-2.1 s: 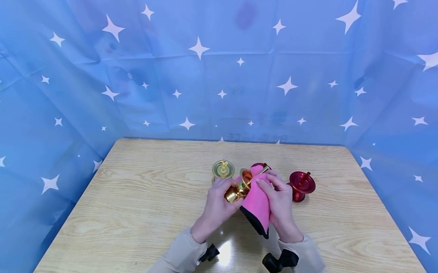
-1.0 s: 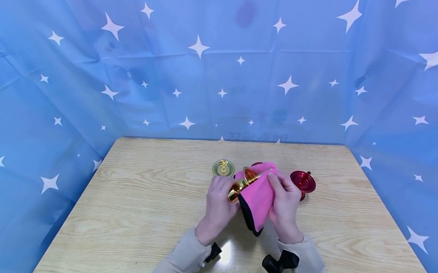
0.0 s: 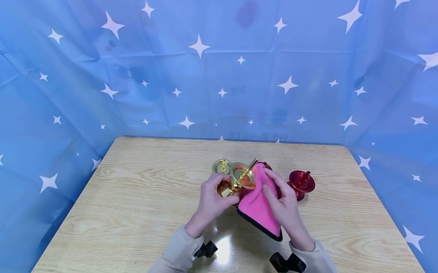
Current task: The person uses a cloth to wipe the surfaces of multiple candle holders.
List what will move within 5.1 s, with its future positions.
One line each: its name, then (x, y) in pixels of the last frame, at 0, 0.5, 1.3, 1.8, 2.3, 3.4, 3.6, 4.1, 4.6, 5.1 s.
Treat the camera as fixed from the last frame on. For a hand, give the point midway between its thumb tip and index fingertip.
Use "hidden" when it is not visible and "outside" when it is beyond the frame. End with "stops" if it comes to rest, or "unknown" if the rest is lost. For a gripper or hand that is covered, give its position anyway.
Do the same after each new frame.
gold candle holder: (237, 183) (239, 185) (237, 184) (241, 191) stops
pink cloth with black trim: (261, 203) (274, 200) (274, 206) (280, 196) (276, 206) (276, 207) (273, 204) (271, 208) (268, 219) (266, 219)
right hand: (269, 178) (271, 174) (267, 185) (272, 177) (270, 187) (269, 188) (268, 185) (267, 186) (268, 194) (265, 195)

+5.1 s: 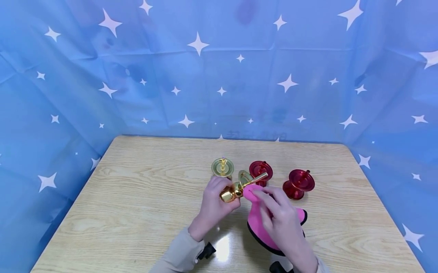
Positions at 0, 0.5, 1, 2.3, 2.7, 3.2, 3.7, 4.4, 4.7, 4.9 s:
gold candle holder: (240, 188) (241, 187) (236, 177) (234, 173) (237, 175) (242, 172) (244, 168) (242, 169) stops
pink cloth with black trim: (266, 219) (260, 210) (251, 221) (256, 224) (255, 217) (252, 216) (253, 215) (247, 216) (249, 216) (250, 211)
left hand: (241, 193) (246, 192) (242, 183) (241, 180) (242, 183) (245, 181) (249, 182) (240, 177) stops
right hand: (265, 195) (266, 182) (257, 192) (254, 197) (258, 190) (259, 188) (260, 187) (255, 189) (255, 186) (258, 183)

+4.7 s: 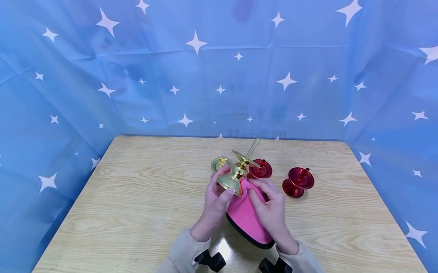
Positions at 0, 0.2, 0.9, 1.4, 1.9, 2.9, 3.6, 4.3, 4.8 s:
gold candle holder: (240, 169) (239, 169) (239, 169) (244, 174) (232, 167) (241, 167) (237, 174) (202, 169) (179, 167)
pink cloth with black trim: (248, 215) (249, 209) (247, 217) (252, 213) (248, 216) (251, 210) (251, 210) (275, 203) (300, 206)
left hand: (237, 178) (237, 178) (238, 180) (239, 183) (234, 178) (243, 180) (244, 176) (211, 173) (189, 171)
right hand: (254, 185) (257, 181) (252, 189) (255, 184) (256, 189) (267, 185) (265, 185) (295, 181) (323, 184)

